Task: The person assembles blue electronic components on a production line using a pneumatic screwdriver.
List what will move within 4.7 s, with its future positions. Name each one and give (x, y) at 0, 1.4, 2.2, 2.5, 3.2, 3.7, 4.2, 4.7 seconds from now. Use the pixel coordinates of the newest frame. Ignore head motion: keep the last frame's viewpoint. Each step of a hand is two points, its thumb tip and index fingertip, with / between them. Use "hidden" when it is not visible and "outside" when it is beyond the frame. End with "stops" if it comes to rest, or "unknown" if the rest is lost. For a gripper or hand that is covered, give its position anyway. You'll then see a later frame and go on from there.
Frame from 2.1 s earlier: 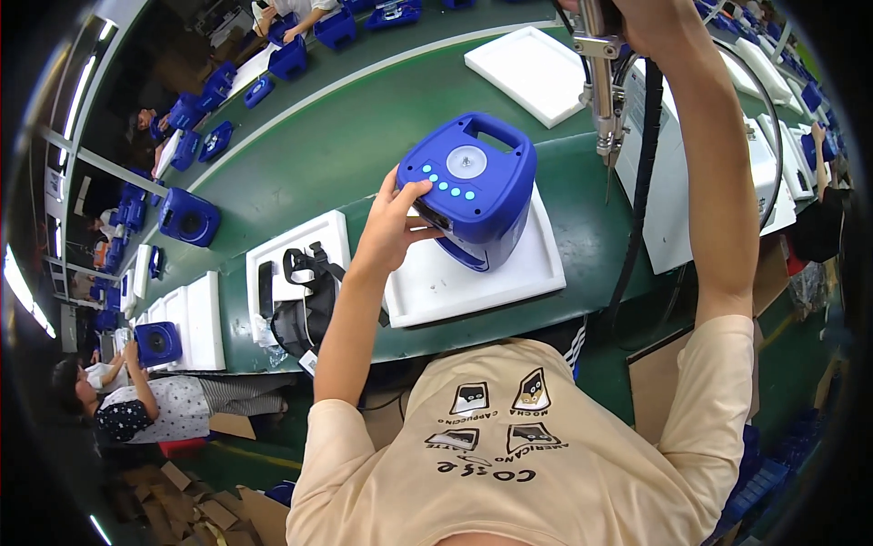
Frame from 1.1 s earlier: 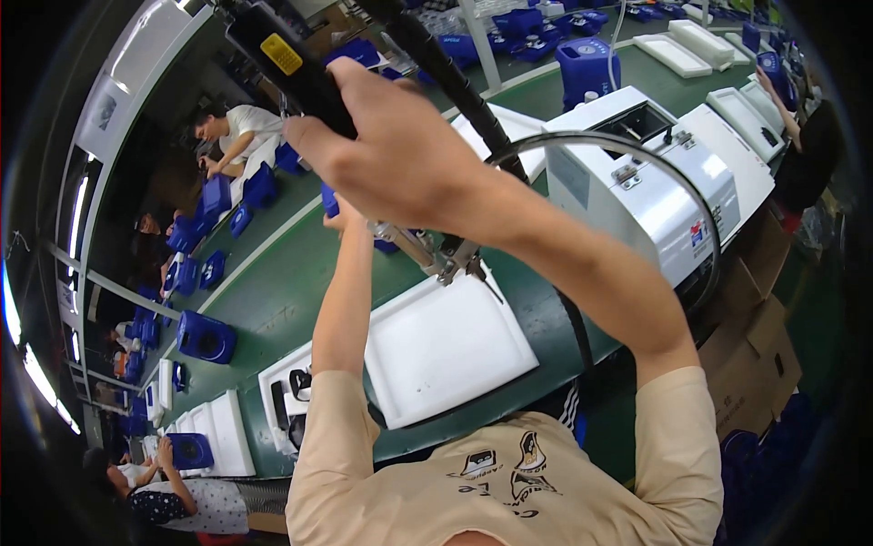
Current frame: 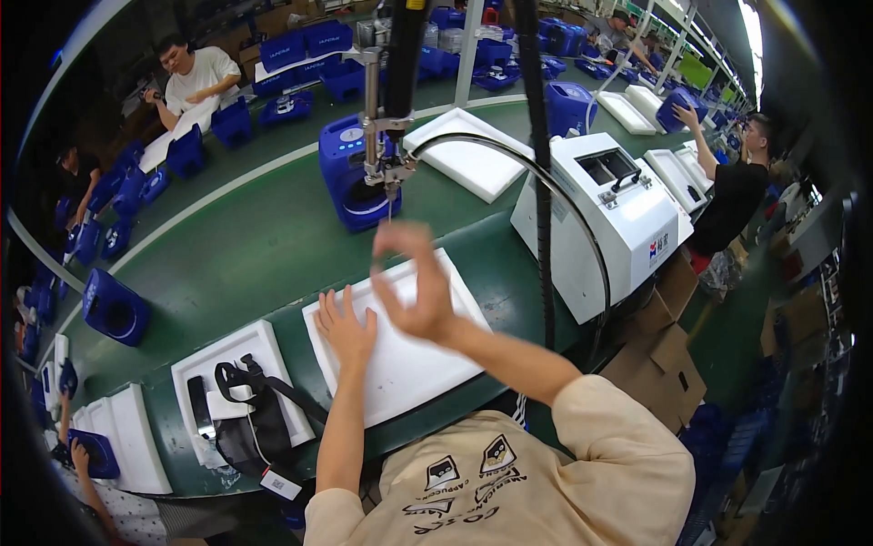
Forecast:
blue portable speaker: (115, 307) (115, 307) (115, 307) (118, 293) (124, 291) (173, 286) (331, 342) (408, 305)
hanging pneumatic screwdriver: (394, 89) (394, 89) (394, 89) (394, 89) (394, 89) (394, 89) (407, 100) (471, 115)
left hand: (368, 312)/(347, 288) (365, 306)/(342, 282) (122, 295)/(122, 322) (106, 286)/(110, 320) (110, 291)/(107, 319) (137, 312)/(141, 306) (275, 341)/(260, 306) (369, 305)/(341, 276)
right hand: (378, 274)/(383, 239) (445, 407)/(435, 390) (450, 408)/(442, 393) (450, 412)/(444, 397) (442, 412)/(435, 400) (435, 266)/(460, 214) (407, 10)/(418, 14) outside

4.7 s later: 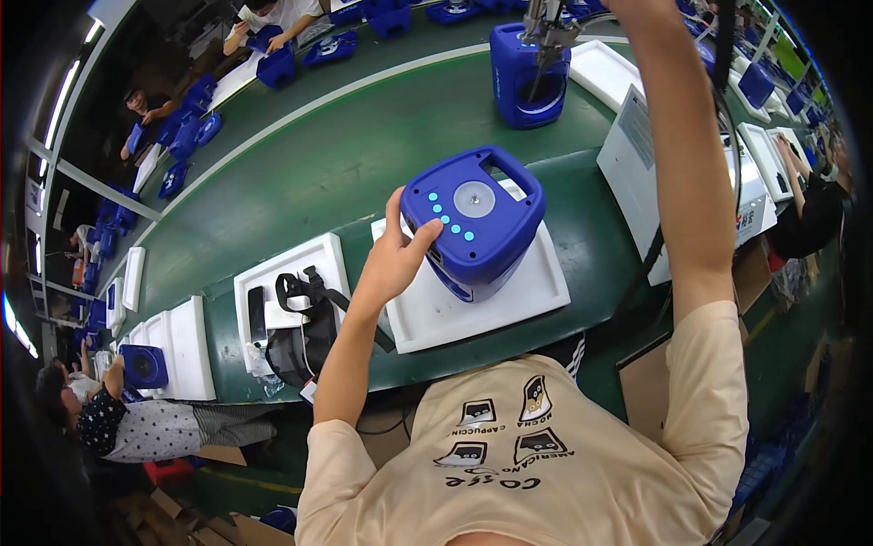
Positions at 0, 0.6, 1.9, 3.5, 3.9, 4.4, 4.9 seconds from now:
hanging pneumatic screwdriver: (551, 25) (477, 41) hidden (462, 57) (389, 76) (382, 91) (400, 91)
left hand: (436, 221)/(412, 190) (431, 221)/(409, 184) (432, 216)/(410, 180) (437, 213)/(417, 180) (442, 216)/(421, 183) stops

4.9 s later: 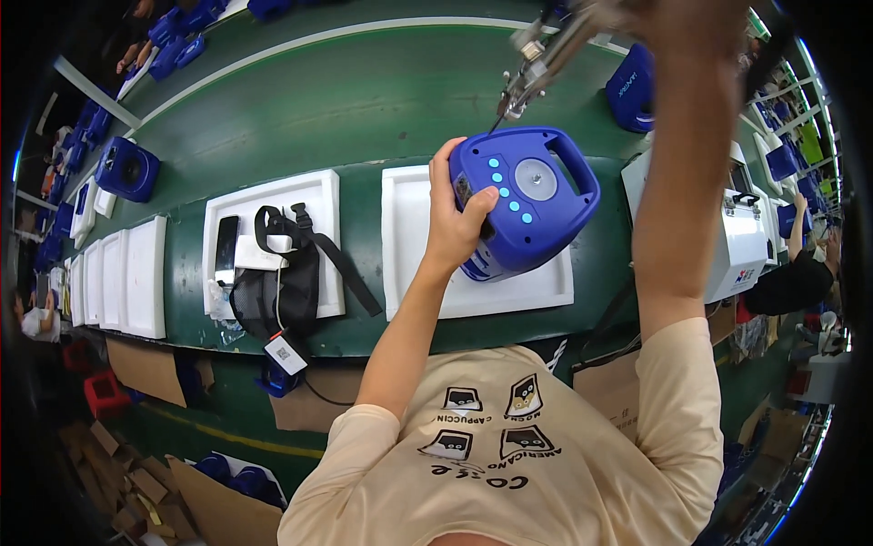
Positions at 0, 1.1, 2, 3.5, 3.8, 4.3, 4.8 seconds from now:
blue portable speaker: (522, 201) (489, 194) (485, 187) (518, 297) (502, 220) (494, 177) (436, 71)
hanging pneumatic screwdriver: (562, 44) (692, 181) hidden hidden (699, 72) (707, 62) (727, 71)
left hand: (491, 188)/(470, 142) (481, 184)/(462, 141) (480, 184)/(458, 139) (486, 276)/(454, 183) (478, 216)/(445, 153) (488, 192)/(453, 147) (410, 12)/(376, 27)

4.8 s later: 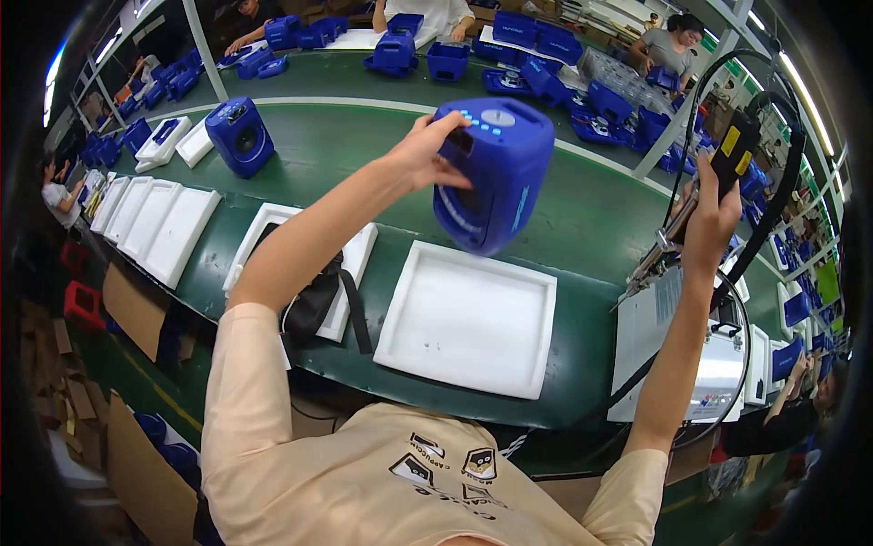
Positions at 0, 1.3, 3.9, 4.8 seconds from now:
blue portable speaker: (492, 172) (540, 168) stops
blue portable speaker: (239, 136) (242, 134) (477, 274) (480, 265)
hanging pneumatic screwdriver: (707, 202) (659, 182) (628, 155) (557, 150)
left hand: (475, 121)/(449, 122) (255, 117)/(234, 147) (464, 280)/(462, 245) (463, 282)/(460, 247)
right hand: (704, 156)/(699, 161) (677, 185)/(683, 156) (708, 69)/(665, 73) (594, 32)/(580, 41)

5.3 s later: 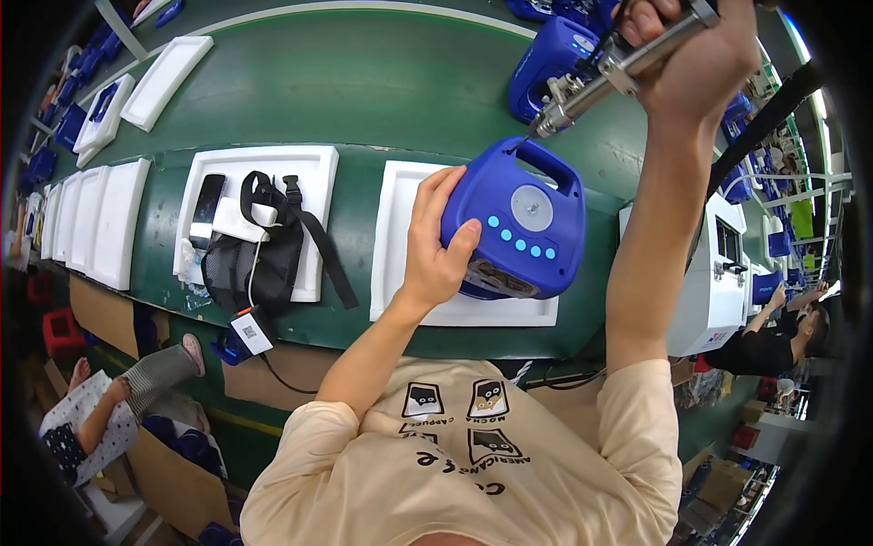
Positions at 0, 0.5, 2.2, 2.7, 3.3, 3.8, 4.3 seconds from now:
hanging pneumatic screwdriver: (625, 71) (752, 170) (769, 294) (753, 300) (764, 287) (748, 158) (683, 180)
left hand: (477, 225)/(463, 172) (468, 214)/(459, 166) (463, 211)/(461, 166) (460, 213)/(459, 166) (464, 210)/(460, 165) (496, 227)/(466, 166) (497, 232)/(465, 167)

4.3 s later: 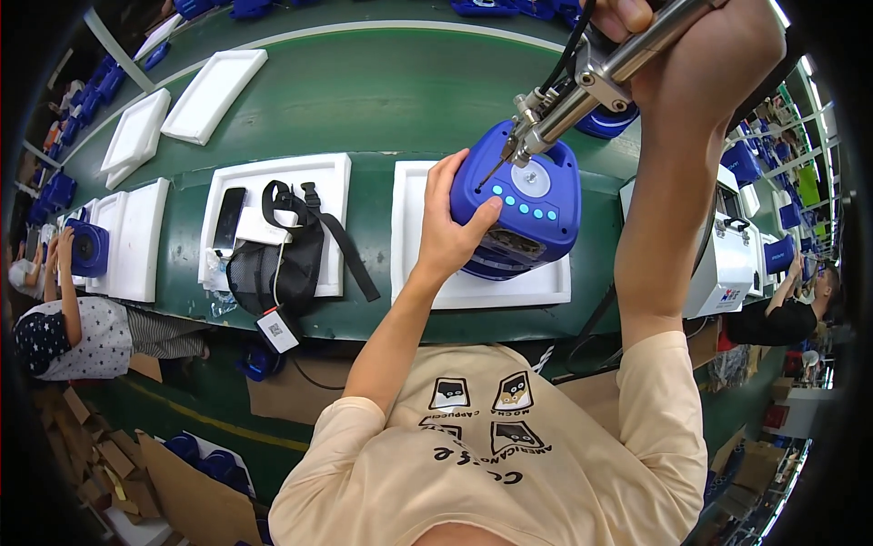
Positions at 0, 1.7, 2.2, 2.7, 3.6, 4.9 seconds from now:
blue portable speaker: (516, 199) (497, 251) (496, 245) (505, 230) (527, 197) (556, 166)
hanging pneumatic screwdriver: (603, 82) hidden hidden (633, 72) (701, 95) (708, 89)
left hand: (500, 203)/(466, 153) (453, 314)/(428, 231) (452, 318)/(430, 232) (468, 275)/(438, 202) (491, 199)/(481, 132) (501, 210)/(580, 122)

